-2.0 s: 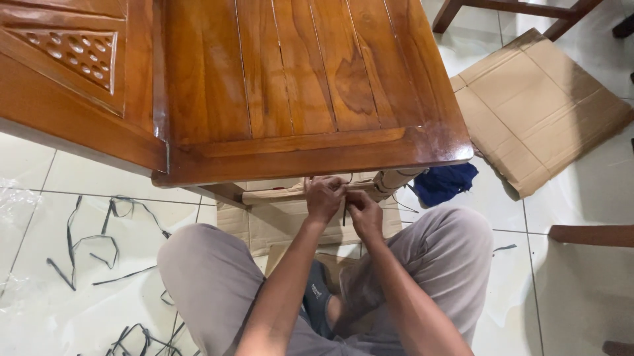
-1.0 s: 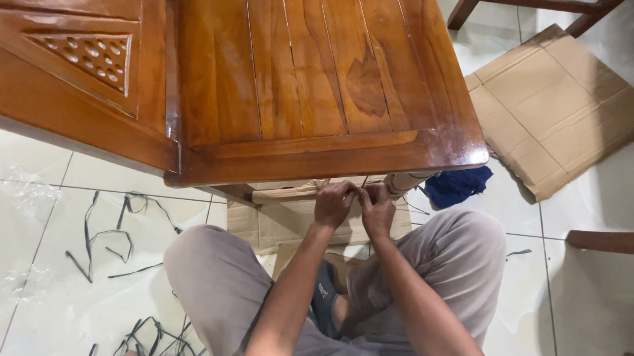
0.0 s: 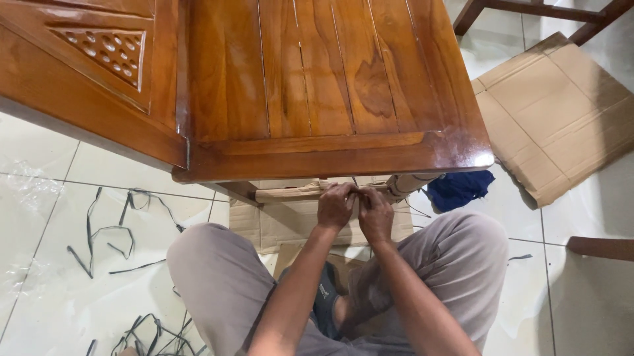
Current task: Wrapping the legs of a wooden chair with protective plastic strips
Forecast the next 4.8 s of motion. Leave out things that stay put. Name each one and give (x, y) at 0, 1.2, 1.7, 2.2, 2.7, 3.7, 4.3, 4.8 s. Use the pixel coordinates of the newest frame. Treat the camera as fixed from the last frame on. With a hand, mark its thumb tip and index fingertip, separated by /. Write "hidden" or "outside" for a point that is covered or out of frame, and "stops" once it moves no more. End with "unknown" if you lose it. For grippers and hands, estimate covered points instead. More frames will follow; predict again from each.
left hand: (357, 193)/(359, 191) (357, 195)/(357, 192) (353, 187)/(350, 187) (354, 186)/(352, 186) (352, 186)/(351, 185) (314, 185)/(318, 178) (316, 197)/(313, 184) (317, 197)/(314, 186)
right hand: (359, 195)/(358, 194) (360, 198)/(357, 195) (359, 201)/(359, 203) (361, 206)/(360, 209) (359, 210)/(354, 206) (357, 216)/(360, 212) (347, 220)/(349, 216) (338, 220)/(341, 217)

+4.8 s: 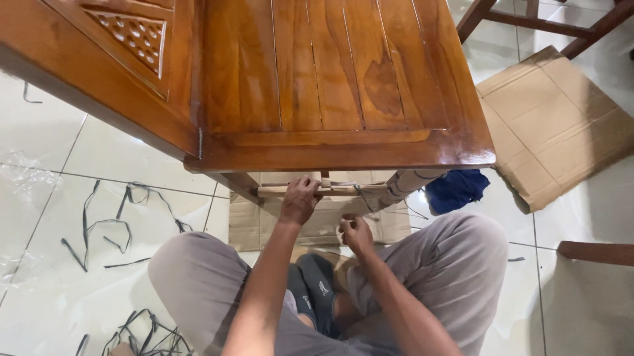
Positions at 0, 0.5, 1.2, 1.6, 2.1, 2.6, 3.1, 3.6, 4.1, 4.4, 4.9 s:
black plastic strip: hidden hidden hidden hidden hidden hidden hidden hidden hidden (180, 259) (184, 273)
left hand: (322, 197)/(319, 187) (320, 199)/(317, 188) (317, 199)/(317, 188) (318, 198)/(318, 190) (320, 196)/(318, 189) (320, 196)/(318, 189) (319, 198)/(317, 188) (321, 198)/(317, 182) (285, 204)/(285, 193) (249, 238)/(246, 228) (217, 278)/(206, 274)
right hand: (342, 222)/(344, 219) (325, 201)/(324, 196) (325, 198)/(327, 194) (326, 202)/(327, 202) (334, 201)/(334, 185) (335, 201)/(335, 187) (333, 195)/(333, 186) (327, 208)/(329, 183) (291, 219)/(291, 196) (282, 250)/(281, 232) (279, 267)/(278, 251)

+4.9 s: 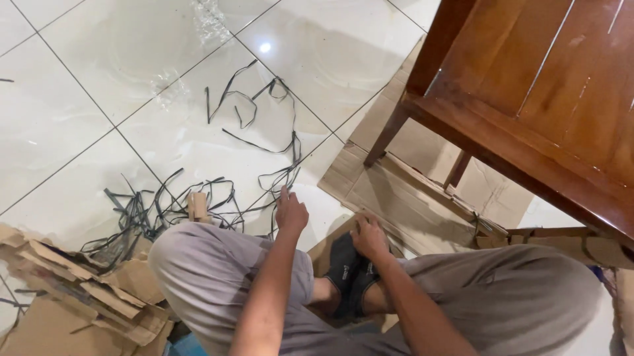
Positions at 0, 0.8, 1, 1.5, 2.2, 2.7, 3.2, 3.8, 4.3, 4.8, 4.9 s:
black plastic strip: (284, 183) (307, 172) (337, 173) (392, 191) (416, 228) (424, 217) (426, 209) (435, 198) (430, 196) (436, 192) (437, 191)
left hand: (302, 205)/(293, 196) (311, 178)/(313, 171) (338, 173)/(331, 166) (390, 192)/(384, 188) (430, 196)/(433, 176) (433, 195)/(430, 187) (438, 188)/(424, 184) (436, 181)/(432, 180) (429, 192)/(422, 193) stops
right hand: (352, 233)/(358, 219) (354, 228)/(356, 219) (363, 203)/(363, 195) (388, 204)/(385, 207) (414, 229)/(409, 227) (428, 209)/(424, 202) (424, 199)/(427, 194) (424, 208)/(422, 201) (421, 205)/(416, 209) (447, 196)/(443, 200) (447, 196)/(445, 201)

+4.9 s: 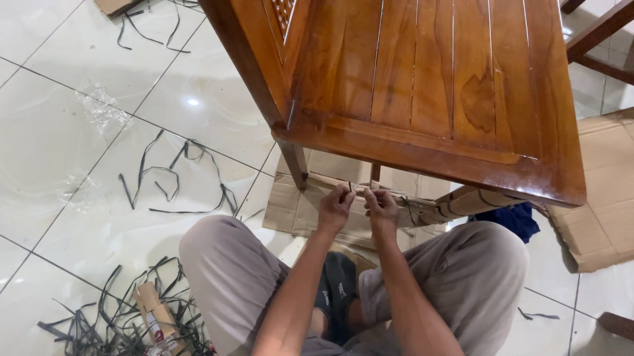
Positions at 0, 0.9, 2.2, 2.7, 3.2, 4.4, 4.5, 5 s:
left hand: (355, 195)/(352, 196) (355, 196)/(356, 198) (355, 188)/(354, 189) (360, 191)/(361, 188) (355, 189)/(357, 178) (341, 164)/(341, 166) (340, 160)/(341, 161) (348, 168)/(343, 167)
right hand: (367, 191)/(368, 195) (363, 188)/(366, 188) (363, 180)/(362, 178) (361, 186)/(362, 182) (357, 191)/(359, 188) (360, 201)/(360, 200) (361, 208)/(362, 206) (356, 217)/(359, 214)

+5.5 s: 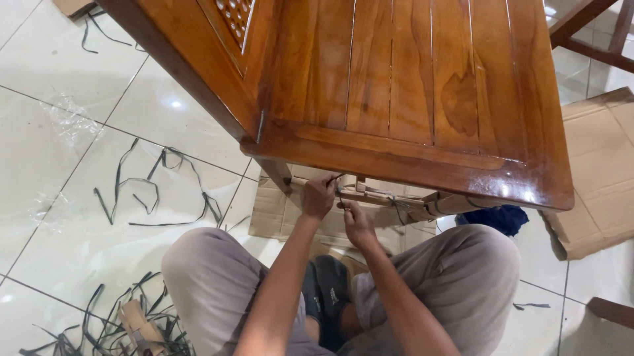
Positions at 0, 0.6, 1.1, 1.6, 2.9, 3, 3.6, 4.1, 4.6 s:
left hand: (339, 180)/(340, 181) (336, 177)/(336, 177) (337, 177)/(336, 177) (340, 185)/(334, 177) (340, 195)/(342, 183) (340, 194)/(343, 183) (340, 192)/(338, 182) (340, 197)/(340, 192) (335, 187)/(333, 185)
right hand: (344, 212)/(338, 205) (339, 217)/(338, 215) (341, 218)/(338, 217) (350, 215)/(344, 197) (345, 191)/(350, 190) (346, 191)/(348, 189) (342, 197)/(343, 192) (343, 197)/(343, 193) (347, 207)/(346, 207)

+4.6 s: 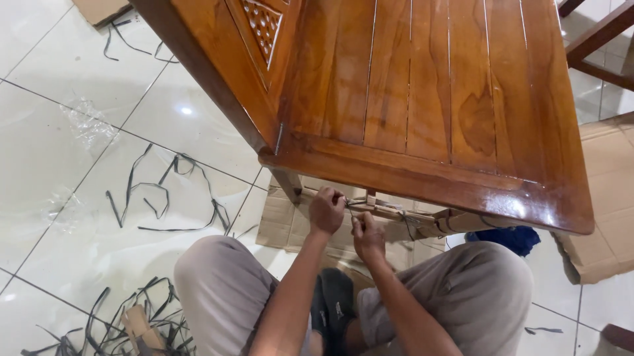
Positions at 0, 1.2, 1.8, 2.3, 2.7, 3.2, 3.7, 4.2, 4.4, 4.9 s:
varnished wooden chair: (379, 109) (379, 109) (379, 109) (379, 109) (379, 109) (379, 109) (374, 109) (377, 111) (388, 104) (399, 101)
black plastic strip: (350, 206) (365, 203) (358, 196) (359, 204) stops
left hand: (344, 199)/(341, 198) (354, 205)/(355, 201) (351, 198)/(354, 195) (353, 203)/(365, 188) (353, 204)/(366, 200) (326, 193)/(326, 196) (298, 186)/(277, 183) (300, 191)/(291, 187) (309, 192)/(298, 186) (313, 200)/(304, 175)
right hand: (354, 220)/(354, 220) (395, 210)/(399, 203) (385, 220)/(388, 213) (382, 222)/(382, 216) (382, 223)/(383, 218) (399, 220)/(404, 229) (407, 221)/(418, 231) (410, 219)/(413, 226) (421, 208)/(424, 213) (432, 202)/(434, 207)

